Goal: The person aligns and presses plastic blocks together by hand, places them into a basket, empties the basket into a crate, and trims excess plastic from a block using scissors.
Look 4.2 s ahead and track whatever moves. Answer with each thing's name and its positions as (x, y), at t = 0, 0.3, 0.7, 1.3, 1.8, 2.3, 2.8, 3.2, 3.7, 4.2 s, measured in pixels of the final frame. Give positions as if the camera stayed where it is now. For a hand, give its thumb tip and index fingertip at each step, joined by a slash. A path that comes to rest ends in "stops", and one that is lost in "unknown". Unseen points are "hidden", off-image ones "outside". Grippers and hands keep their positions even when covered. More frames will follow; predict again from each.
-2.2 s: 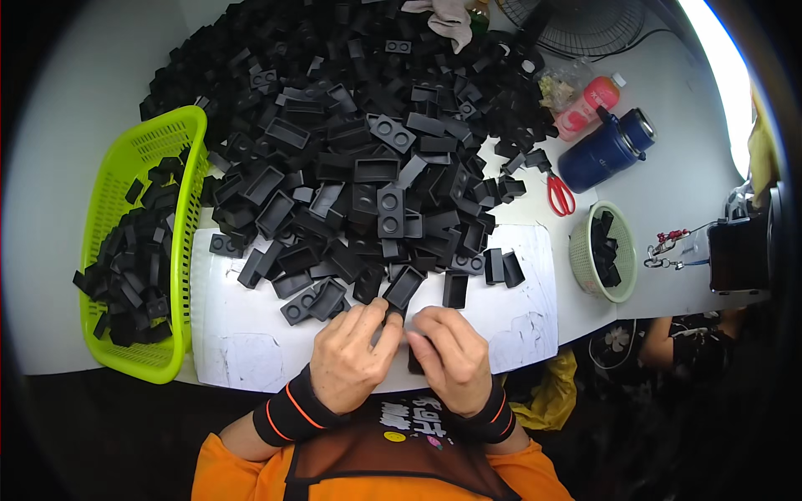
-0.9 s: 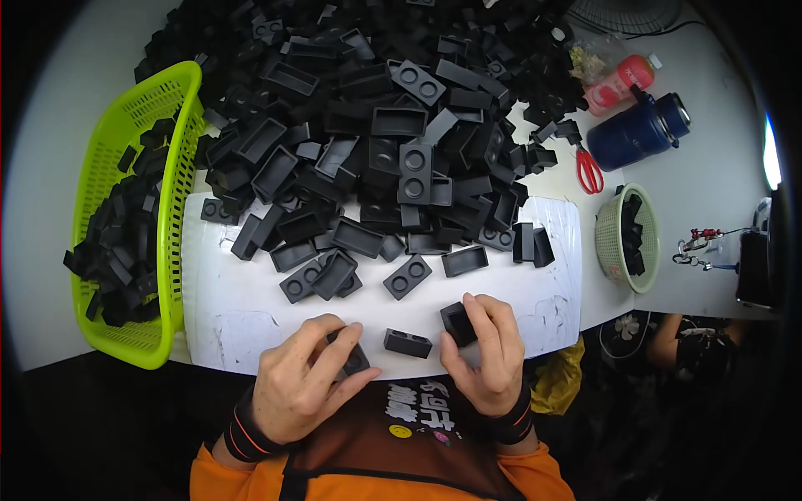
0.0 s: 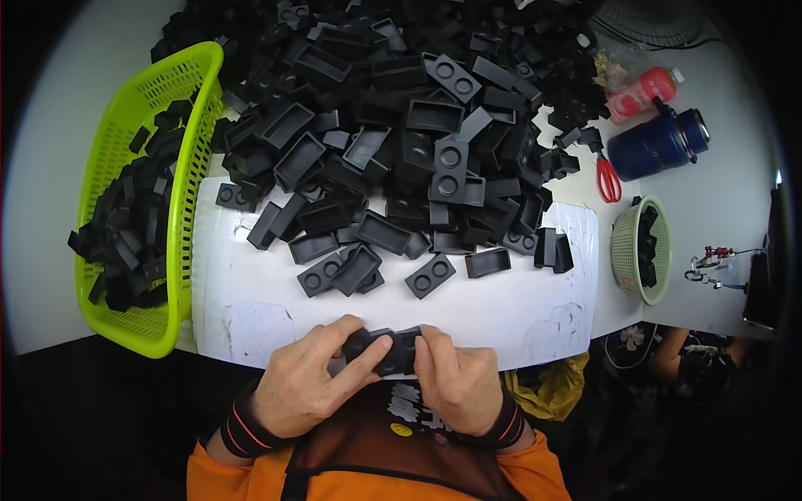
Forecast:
row of black plastic blocks: (391, 352) (402, 345) (400, 346) (393, 341) (398, 342) (403, 338) (400, 336) (339, 359) (402, 346) (406, 335)
left hand: (367, 380)/(385, 338) (365, 323)/(361, 288) (319, 353)/(312, 311) (353, 373)/(345, 313) (354, 374)/(344, 323) (350, 346)/(347, 321) (374, 372)/(358, 332) (336, 373)/(331, 329) (380, 383)/(381, 321) (391, 360)/(394, 306)
right hand: (417, 343)/(428, 325) (424, 302)/(431, 271) (456, 369)/(466, 327) (427, 368)/(429, 311) (435, 368)/(449, 326) (439, 353)/(454, 314) (437, 370)/(450, 321) (427, 370)/(412, 328) (421, 372)/(419, 312) (419, 360)/(424, 300)

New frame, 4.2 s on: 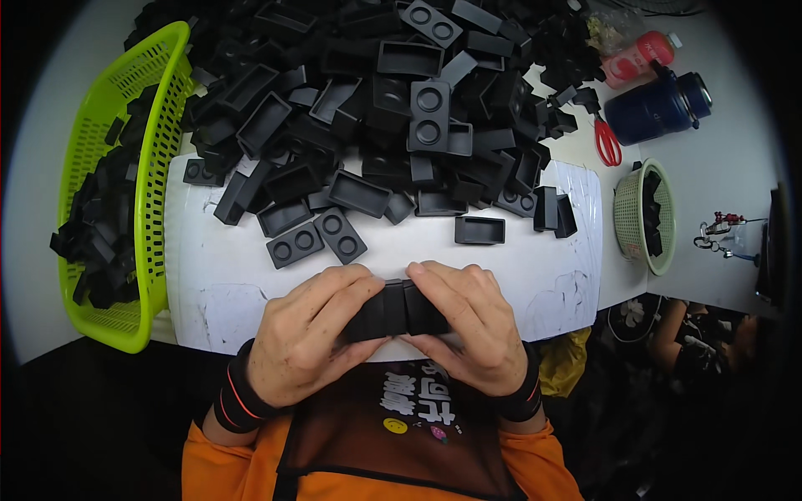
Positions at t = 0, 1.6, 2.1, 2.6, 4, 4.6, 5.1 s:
row of black plastic blocks: (393, 309) (408, 284) (129, 237) hidden hidden hidden hidden
left hand: (380, 338)/(377, 277) (386, 306)/(372, 251) (150, 253)/(119, 204) (121, 231)/(107, 210) (353, 248)/(369, 214) (297, 335)/(298, 332) (343, 349)/(321, 332)
right hand: (411, 336)/(411, 267) (463, 279)/(461, 250) (529, 314)/(536, 286) (447, 227)/(478, 167) (437, 274)/(427, 235) (444, 349)/(435, 320) (433, 313)/(453, 284)

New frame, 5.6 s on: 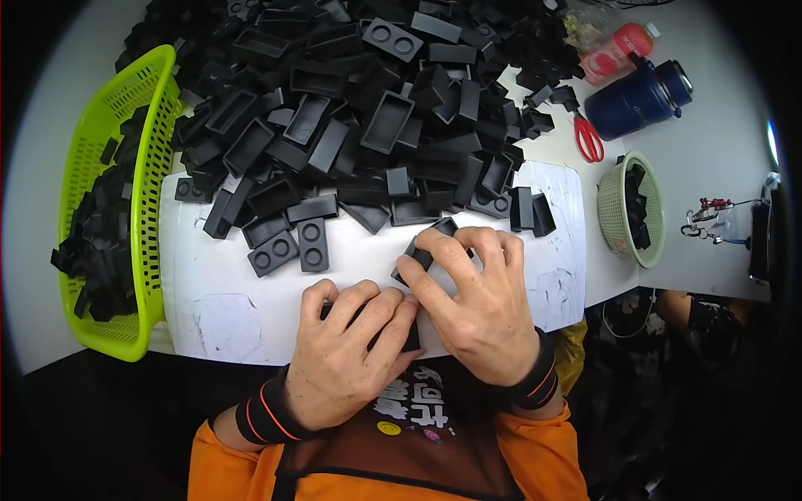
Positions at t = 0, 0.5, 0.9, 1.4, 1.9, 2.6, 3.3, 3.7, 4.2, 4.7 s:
row of black plastic blocks: (376, 328) (351, 326) (368, 322) (376, 308) (379, 307) (395, 289) (390, 291) (340, 335) (379, 313) (383, 327)
black two-stud plastic block: (273, 253) (273, 253) (273, 253) (267, 262) (230, 265) stops
left hand: (408, 357)/(406, 300) (302, 359)/(277, 320) (344, 353)/(322, 293) (321, 356)/(265, 252) (326, 343)/(319, 321) (307, 309)/(298, 264) (328, 333)/(337, 273) (332, 350)/(349, 293) (354, 350)/(354, 282) (363, 367)/(354, 314)
right hand: (430, 296)/(409, 263) (448, 317)/(448, 305) (414, 353)/(411, 299) (433, 348)/(458, 250) (421, 344)/(424, 305) (441, 318)/(468, 255) (427, 323)/(449, 251) (436, 339)/(416, 277) (400, 340)/(389, 279) (404, 358)/(404, 308)

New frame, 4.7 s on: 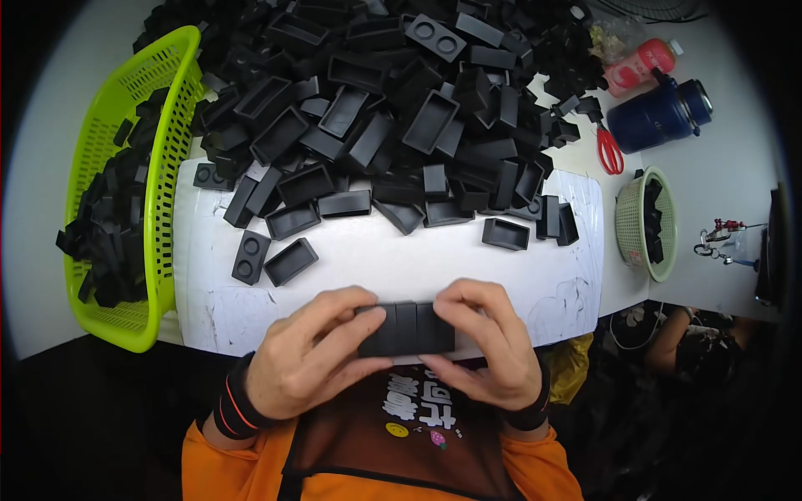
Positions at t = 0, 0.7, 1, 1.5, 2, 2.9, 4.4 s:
row of black plastic blocks: (405, 329) (400, 305) (404, 337) (401, 285) hidden hidden hidden
left hand: (381, 368)/(377, 315) (363, 308)/(347, 286) (365, 356)/(353, 336) (423, 318)/(419, 252) (185, 275)/(154, 232) (402, 349)/(391, 286) (305, 298)/(321, 281)
right hand: (423, 361)/(430, 312) (438, 307)/(454, 280) (437, 355)/(451, 327) (474, 316)/(460, 272) (426, 273)/(419, 226) (443, 227)/(444, 181) (507, 290)/(506, 263)

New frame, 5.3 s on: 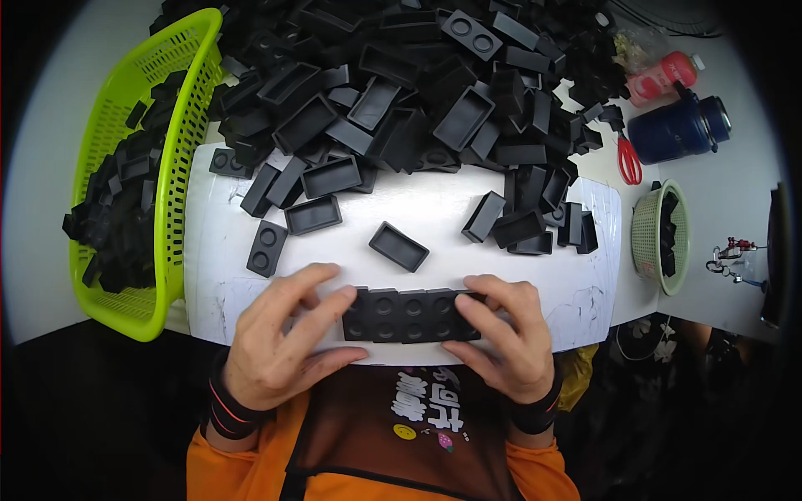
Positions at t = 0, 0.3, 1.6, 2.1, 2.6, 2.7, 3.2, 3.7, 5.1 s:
row of black plastic blocks: (411, 316) (413, 363) (350, 333) (412, 319) (410, 321) (410, 321) (416, 350) (406, 320) hidden
left hand: (344, 334)/(329, 279) (372, 384)/(369, 358) (346, 361)/(358, 299) (390, 353)/(389, 290) (393, 275)/(374, 278) (389, 272)/(371, 272) (380, 376)/(371, 347) (440, 349)/(409, 285) (416, 343)/(417, 275)
right hand: (451, 345)/(458, 298) (456, 385)/(456, 352) (464, 345)/(456, 292) (428, 349)/(437, 286) (425, 306)/(434, 291) (432, 305)/(445, 284) (443, 373)/(461, 346) (477, 334)/(462, 296) (507, 247)/(508, 214)

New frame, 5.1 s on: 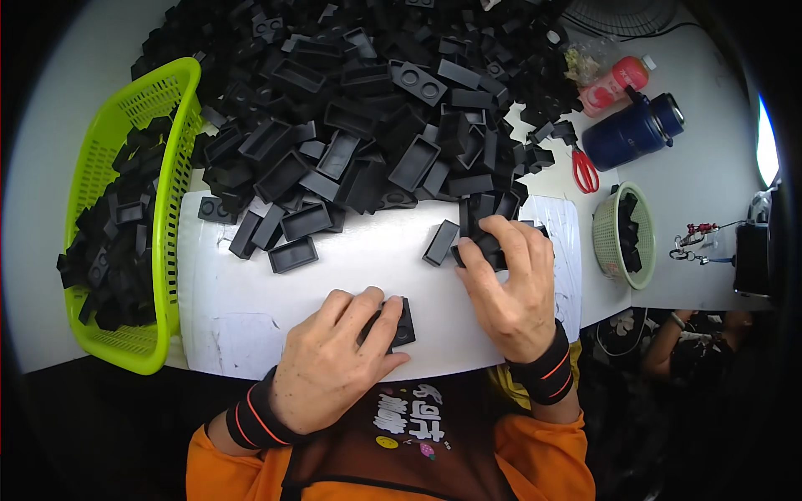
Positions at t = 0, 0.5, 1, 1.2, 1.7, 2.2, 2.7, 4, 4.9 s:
row of black plastic blocks: (391, 323) (385, 337) (380, 327) (381, 329) (394, 332) (397, 364) (390, 317) (387, 329) (391, 309)
left hand: (397, 361)/(391, 300) (410, 257)/(432, 220) (324, 350)/(316, 335) (368, 364)/(344, 305) (385, 371)/(379, 306) (360, 398)/(356, 365) (333, 356)/(312, 300) (369, 363)/(371, 302) (373, 278)/(353, 271)
right hand: (472, 268)/(467, 239) (462, 304)/(466, 295) (495, 287)/(478, 253) (482, 296)/(481, 269) (437, 367)/(461, 350) (437, 376)/(443, 351) (436, 350)/(453, 291) (408, 356)/(401, 294) (409, 283)/(421, 270)

